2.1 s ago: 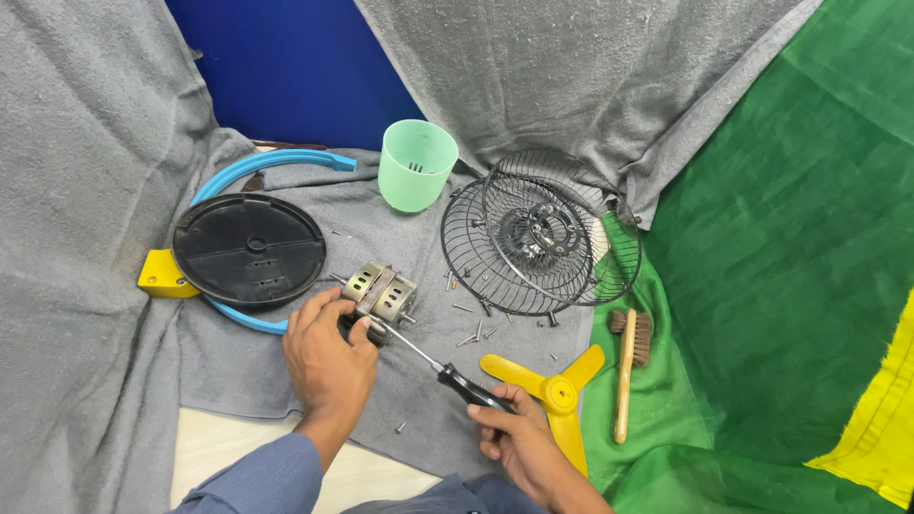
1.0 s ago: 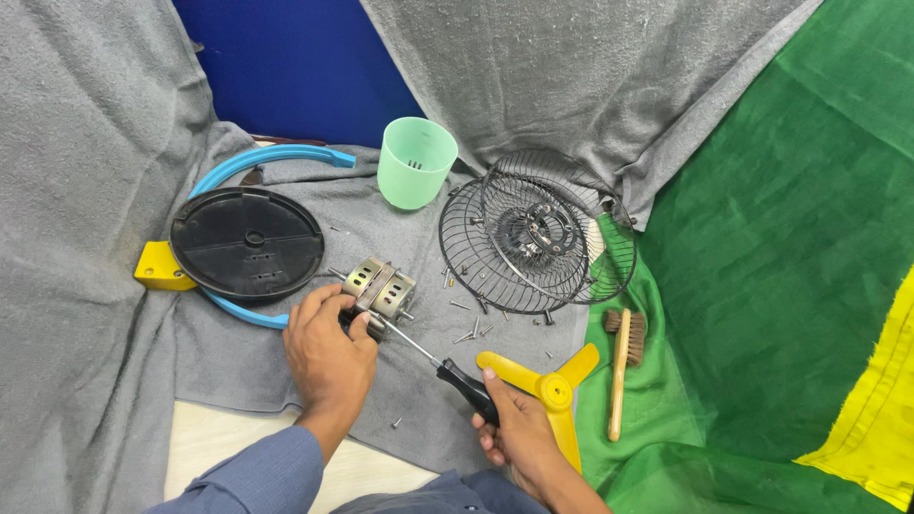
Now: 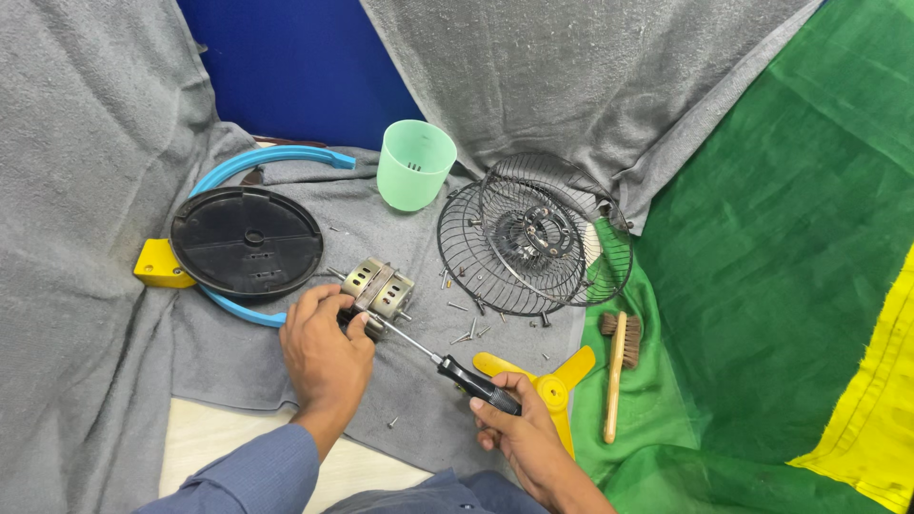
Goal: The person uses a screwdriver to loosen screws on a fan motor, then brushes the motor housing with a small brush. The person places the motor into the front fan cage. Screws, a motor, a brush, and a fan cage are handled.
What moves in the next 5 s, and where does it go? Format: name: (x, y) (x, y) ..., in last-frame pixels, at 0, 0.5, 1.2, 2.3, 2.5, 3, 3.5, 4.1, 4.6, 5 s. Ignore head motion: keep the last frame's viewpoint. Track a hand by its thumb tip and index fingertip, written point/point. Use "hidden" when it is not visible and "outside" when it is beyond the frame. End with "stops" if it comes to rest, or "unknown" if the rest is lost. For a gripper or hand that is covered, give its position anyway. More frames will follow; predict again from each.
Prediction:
right hand: (474, 401)/(487, 384) (472, 398)/(479, 401) (496, 378)/(479, 413) (473, 396)/(495, 374) (478, 379)/(485, 375) (465, 402)/(482, 382) (475, 370)/(474, 396) (481, 384)/(473, 396) (474, 391)/(481, 383) (477, 374)/(477, 402)

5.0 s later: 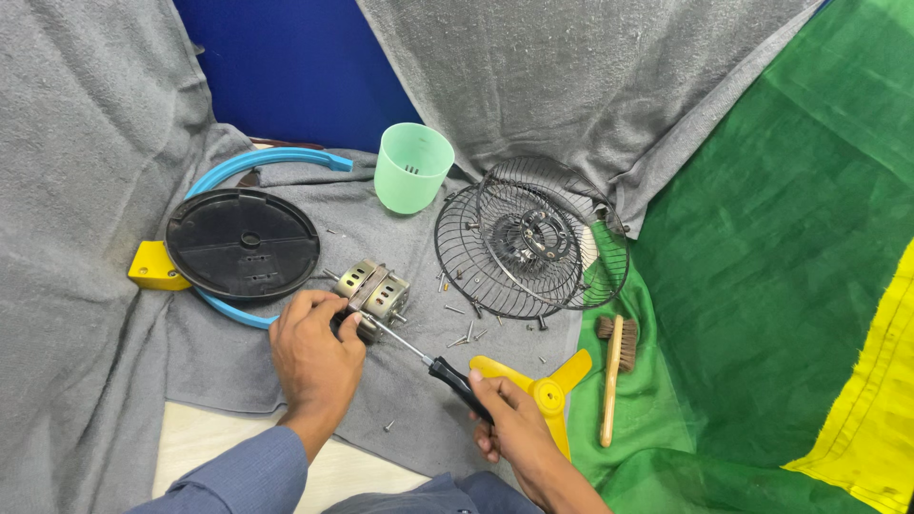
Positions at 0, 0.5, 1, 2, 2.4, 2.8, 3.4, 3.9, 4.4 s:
left hand: (356, 319)/(346, 307) (357, 318)/(347, 306) (361, 316)/(347, 307) (355, 300)/(350, 304) (350, 298)/(344, 306) (354, 292)/(346, 310) (355, 286)/(346, 308) (357, 291)/(348, 310) (355, 298)/(347, 305)
right hand: (476, 377)/(475, 406) (484, 386)/(477, 396) (500, 366)/(483, 409) (483, 411)/(486, 382) (478, 415)/(484, 385) (478, 417)/(491, 388) (498, 383)/(481, 399) (507, 381)/(490, 411) (534, 361)/(505, 396)

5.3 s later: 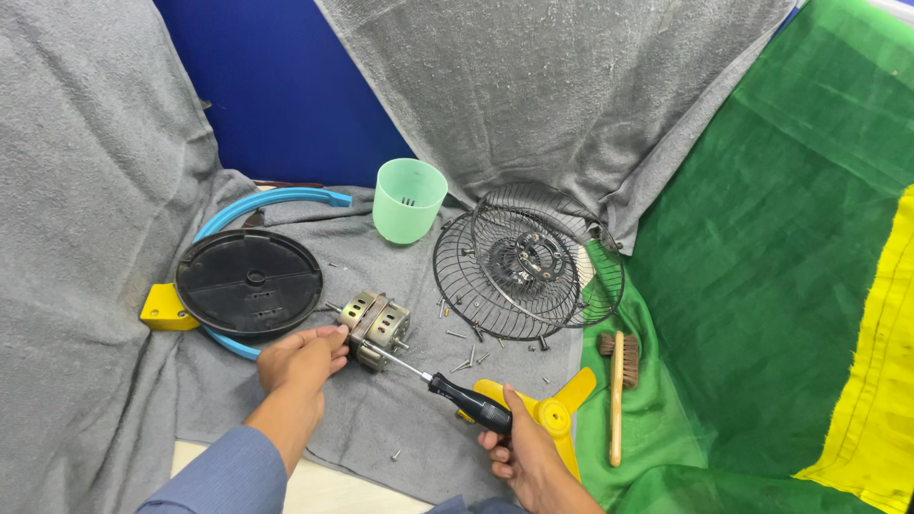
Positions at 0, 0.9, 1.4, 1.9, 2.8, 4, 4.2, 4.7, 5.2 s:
right hand: (510, 389)/(488, 422) (511, 388)/(489, 419) (512, 392)/(491, 421) (510, 392)/(491, 419) (506, 397)/(483, 421) (503, 395)/(485, 427) (490, 398)/(480, 421) (480, 413)/(467, 414) (491, 390)/(467, 433)

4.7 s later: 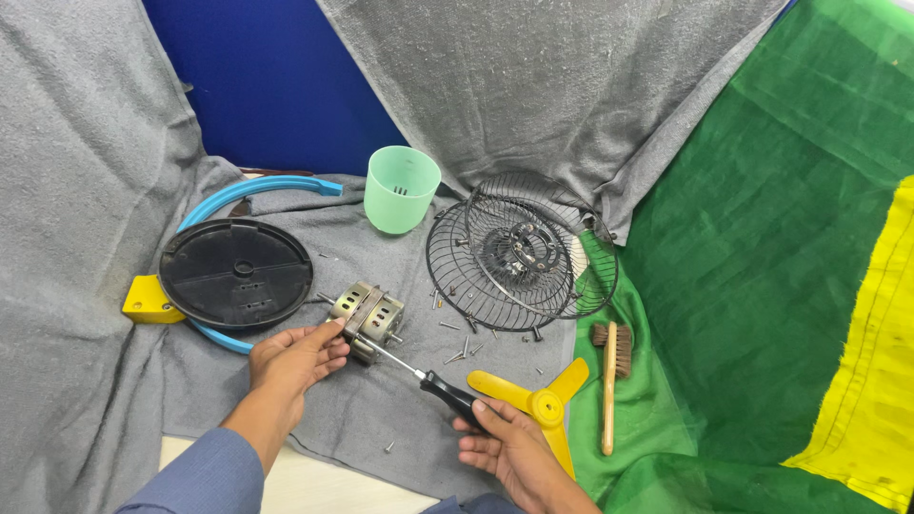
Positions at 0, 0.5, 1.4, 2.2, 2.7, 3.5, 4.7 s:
black-handled screwdriver: (431, 381) (434, 381) (427, 383) (422, 390) (424, 388) (416, 385) (459, 381)
left hand: (337, 327)/(330, 335) (340, 326)/(334, 334) (335, 321)/(332, 325) (337, 323)/(335, 326) (366, 337)/(332, 299) (365, 353)/(339, 305) (368, 355)/(339, 301)
right hand: (479, 405)/(466, 406) (490, 382)/(466, 425) (442, 409)/(445, 402) (452, 398)/(440, 423) (431, 418)/(438, 401) (418, 396)/(428, 409) (454, 403)/(457, 408)

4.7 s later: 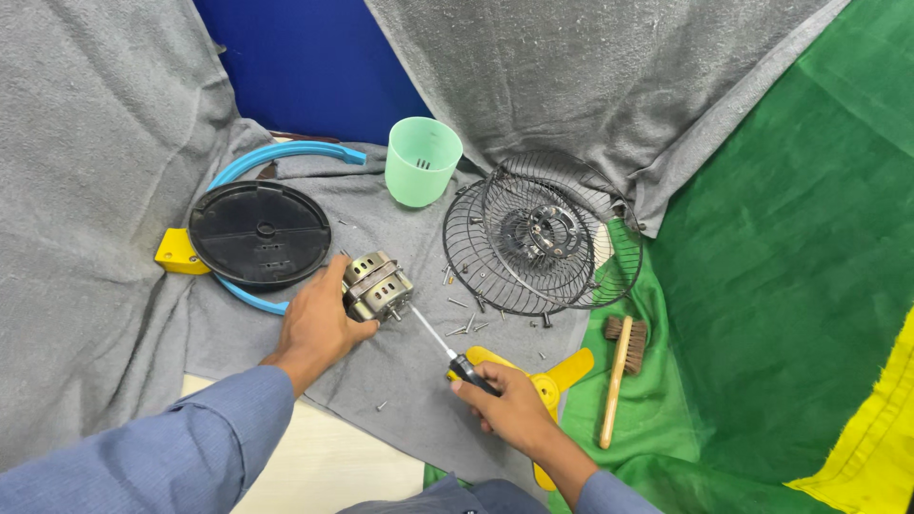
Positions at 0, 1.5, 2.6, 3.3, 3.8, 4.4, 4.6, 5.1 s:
black-handled screwdriver: (458, 364) (526, 340) stops
metal fan motor: (376, 286) (400, 303) (410, 321) (423, 302) (424, 297) (416, 297) (412, 294) (419, 308)
wooden brush with brown bristles: (620, 371) (453, 299) (486, 287) (494, 289) (503, 286) (468, 325) (467, 335) (462, 313)
left hand: (373, 328)/(349, 273) (416, 344)/(397, 271) (413, 319)/(395, 294) (414, 270)/(404, 291) (410, 267)/(404, 290) (404, 275)/(409, 284) (401, 277)/(403, 283) (392, 263)/(408, 274)
right hand: (454, 386)/(457, 391) (466, 336)/(470, 300) (490, 315)/(498, 280) (497, 325)/(514, 280) (504, 321)/(524, 277) (477, 363)/(486, 308) (480, 374)/(487, 316) (476, 355)/(482, 301)

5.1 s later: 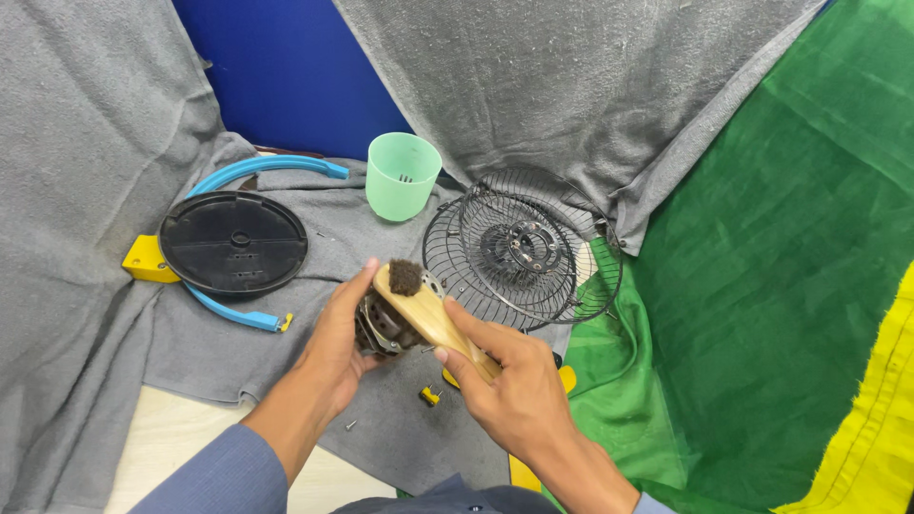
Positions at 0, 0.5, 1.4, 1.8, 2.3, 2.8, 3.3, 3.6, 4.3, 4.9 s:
metal fan motor: (394, 314) (386, 332) (380, 301) (397, 309) (386, 304) (405, 292) (411, 268) (409, 272) (398, 260) (393, 261)
wooden brush with brown bristles: (430, 316) (392, 297) (467, 265) (451, 265) (439, 310) (485, 265) (476, 292) (434, 334) (529, 289) (506, 253)
left hand: (366, 268)/(385, 281) (398, 330)/(385, 290) (350, 290)/(392, 284) (365, 267)/(413, 279) (348, 263)/(403, 274) (373, 258)/(417, 270) (373, 225)/(422, 246) (369, 219)/(427, 249) (352, 219)/(431, 225) (351, 244)/(419, 224)
right hand: (445, 358)/(453, 305) (411, 331)/(412, 278) (477, 306)/(488, 264) (469, 312)/(476, 249) (465, 358)/(464, 290) (495, 302)/(512, 253) (484, 338)/(509, 276) (455, 377)/(461, 313) (525, 331)/(547, 292) (508, 306)/(535, 250)

